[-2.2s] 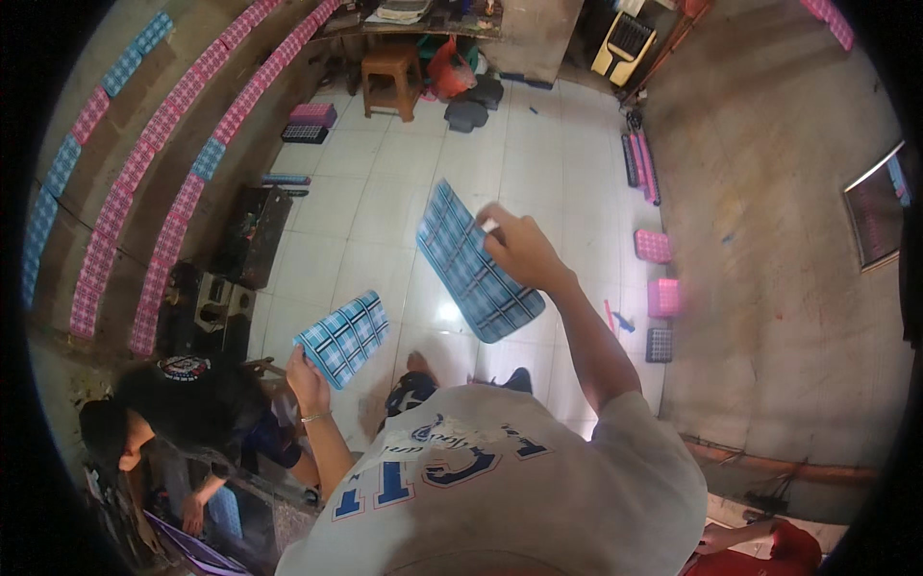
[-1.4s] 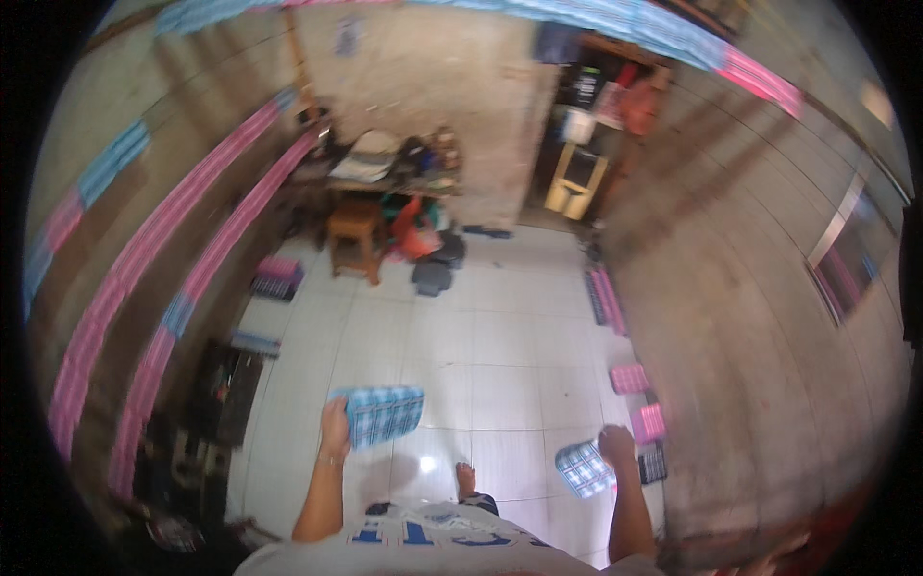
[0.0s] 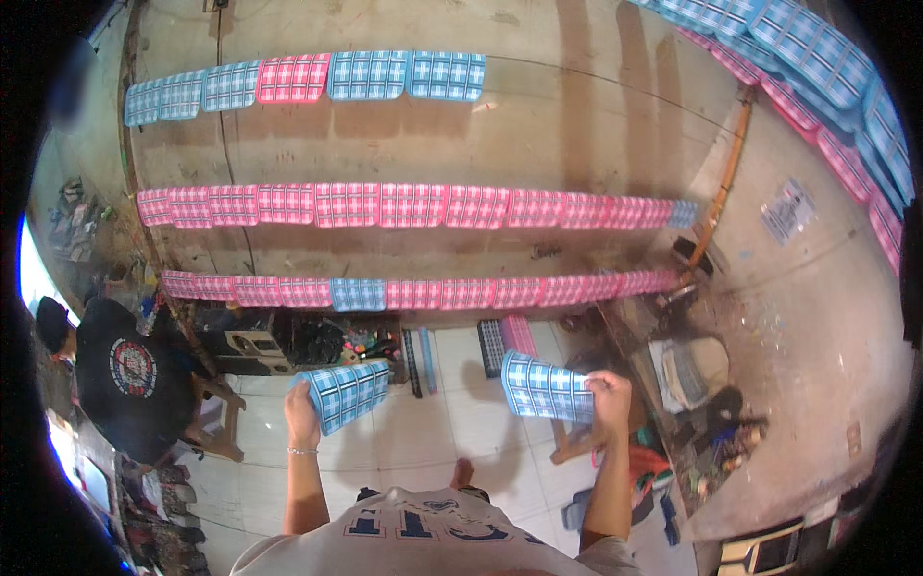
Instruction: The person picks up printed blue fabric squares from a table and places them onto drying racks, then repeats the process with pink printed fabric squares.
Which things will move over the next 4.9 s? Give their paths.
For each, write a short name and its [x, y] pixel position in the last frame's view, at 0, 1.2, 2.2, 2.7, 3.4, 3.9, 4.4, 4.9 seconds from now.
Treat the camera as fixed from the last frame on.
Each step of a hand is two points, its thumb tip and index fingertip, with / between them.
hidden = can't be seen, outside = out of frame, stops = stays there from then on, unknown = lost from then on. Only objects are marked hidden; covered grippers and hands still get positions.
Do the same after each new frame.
blue plaid fabric square: [548, 389] [530, 91] [525, 92] stops
blue plaid fabric square: [346, 395] [354, 302] [362, 288] [384, 271] [383, 286] [471, 194] [588, 74] [582, 92]
left hand: [306, 385]/[316, 389] [322, 288]/[328, 288] [333, 271]/[340, 272] [345, 258]/[347, 258] [344, 291]/[349, 286] [359, 263]/[368, 264] [391, 253]/[401, 253] [406, 269]/[413, 268]
right hand: [593, 384]/[591, 379] [560, 68]/[555, 67] [562, 68]/[558, 67] [499, 159]/[496, 155] [411, 233]/[403, 230] [507, 179]/[503, 177] [629, 75]/[629, 73] [607, 84]/[603, 82]

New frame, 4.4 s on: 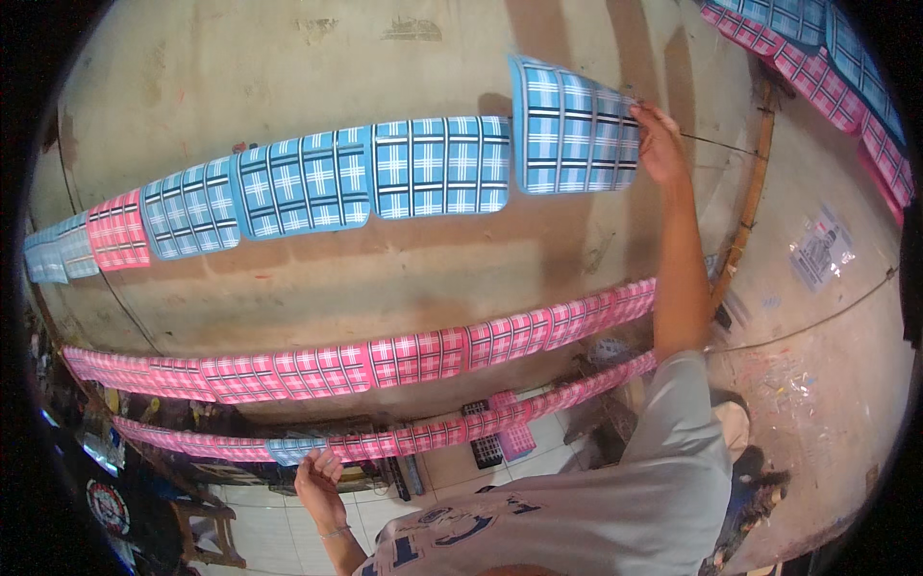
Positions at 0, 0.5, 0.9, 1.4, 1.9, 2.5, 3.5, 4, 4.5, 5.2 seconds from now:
blue plaid fabric square: [574, 130] [559, 161] [562, 164] [548, 168] [548, 168] hidden hidden hidden hidden hidden
left hand: [302, 460]/[316, 451] [323, 487]/[334, 476] [356, 479]/[368, 468] [363, 499]/[371, 483] unknown
right hand: [637, 110]/[635, 105] [596, 126]/[588, 123] [597, 132]/[591, 125] [644, 218]/[643, 207] [406, 492]/[394, 489] outside unknown

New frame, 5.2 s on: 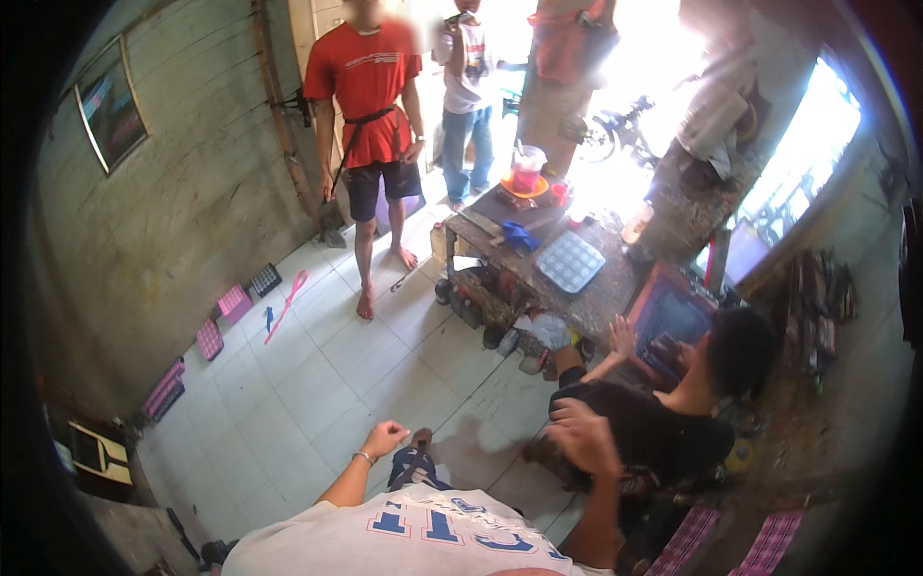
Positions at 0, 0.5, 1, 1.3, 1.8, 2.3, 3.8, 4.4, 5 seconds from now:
blue plaid fabric square: [570, 262] [570, 262] [570, 262] [570, 262] [570, 262] [566, 257] [555, 162] [546, 175] [491, 159]
blue plaid fabric square: hidden hidden hidden hidden hidden hidden [539, 178] [539, 178] [537, 273]
left hand: [407, 432]/[403, 432] [346, 463]/[341, 467] [385, 312]/[381, 316] [391, 328]/[383, 331] [391, 252]/[387, 263] [363, 227]/[357, 235] [537, 150]/[546, 160] [523, 172]/[531, 170] [471, 138]/[477, 145]
right hand: [553, 432]/[561, 408] [500, 422]/[500, 421] [476, 355]/[484, 360] [495, 349]/[498, 352] [531, 285]/[526, 290] [532, 284]/[528, 286] [601, 183]/[601, 182] [593, 205]/[589, 205] [522, 262]/[520, 257]

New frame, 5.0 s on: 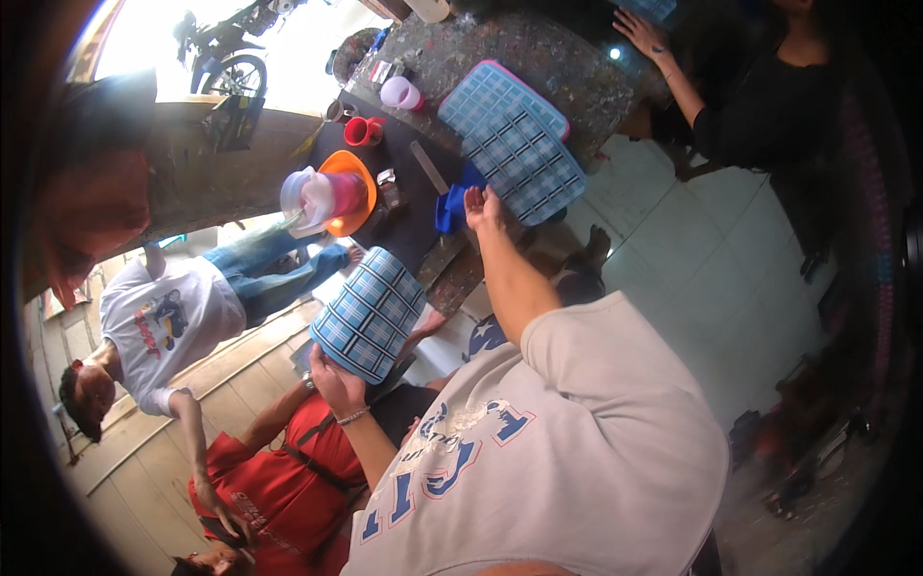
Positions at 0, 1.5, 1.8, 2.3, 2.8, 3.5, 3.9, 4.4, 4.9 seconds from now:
blue plaid fabric square: [368, 314] [721, 254] [811, 318] [856, 349] [876, 361] [896, 347] hidden hidden hidden
blue plaid fabric square: [525, 168] [862, 415] [829, 434] [764, 454] [804, 455] hidden hidden hidden hidden
left hand: [317, 344]/[326, 328] [701, 268]/[697, 244] [824, 295]/[823, 295] [867, 319]/[865, 324] [887, 338]/[886, 340] [901, 332]/[902, 332] unknown
right hand: [490, 186]/[482, 189] [866, 399]/[868, 397] [822, 449]/[826, 443] [776, 467]/[773, 465] [802, 478]/[803, 476] unknown

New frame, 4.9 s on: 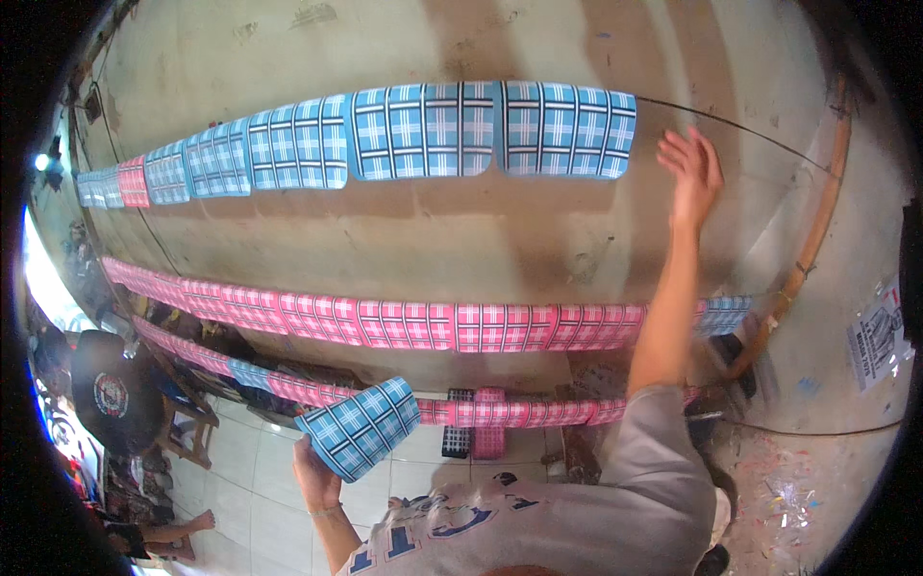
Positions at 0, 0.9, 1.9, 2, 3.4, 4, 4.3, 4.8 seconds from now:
blue plaid fabric square: [361, 426] [390, 412] [694, 229] [704, 198] [612, 138] hidden hidden hidden
left hand: [304, 436]/[321, 422] [323, 413]/[342, 405] [356, 390]/[377, 385] [354, 391]/[374, 385] [355, 424]/[367, 417] outside [328, 561]/[336, 561] outside
right hand: [690, 141]/[684, 130] [442, 376]/[433, 366] [773, 212]/[771, 200] [780, 194]/[778, 183] [708, 245]/[703, 238] [366, 393]/[375, 401] [267, 396]/[274, 404] [193, 434]/[206, 441]

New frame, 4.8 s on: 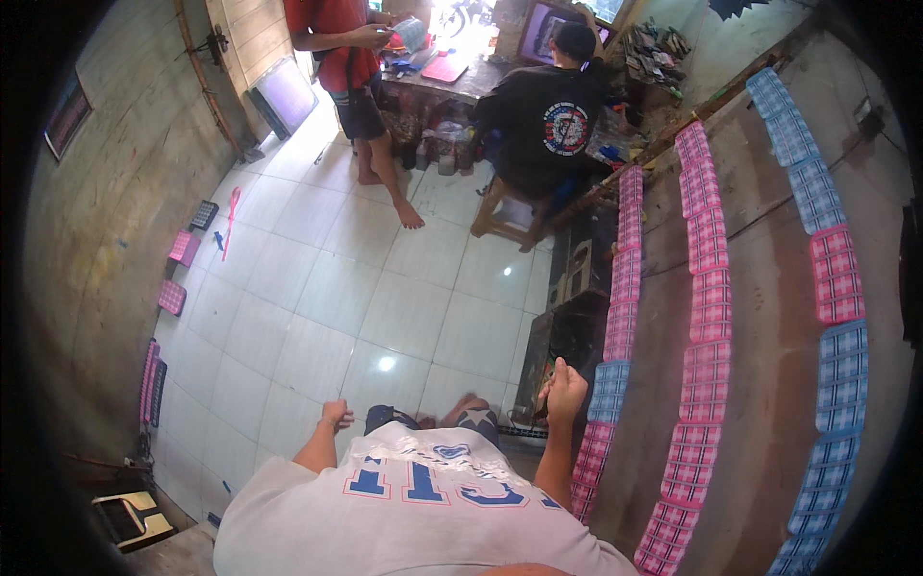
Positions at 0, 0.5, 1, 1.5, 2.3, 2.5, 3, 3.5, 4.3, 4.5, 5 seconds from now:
left hand: [346, 403]/[349, 407] [370, 336]/[373, 342] [386, 304]/[387, 312] [372, 217]/[374, 226] [363, 233]/[361, 240] [364, 173]/[366, 181] [362, 180]/[365, 188] [370, 255]/[379, 257] [361, 226]/[365, 234] [353, 214]/[356, 225] [365, 163]/[361, 170]
right hand: [562, 360]/[555, 381] [530, 365]/[528, 371] [544, 258]/[541, 263] [509, 239]/[507, 244] [479, 191]/[481, 198] [455, 153]/[455, 158] [447, 143]/[448, 147] [463, 168]/[461, 176] [456, 181]/[459, 183] [445, 160]/[447, 166] [445, 121]/[444, 127]

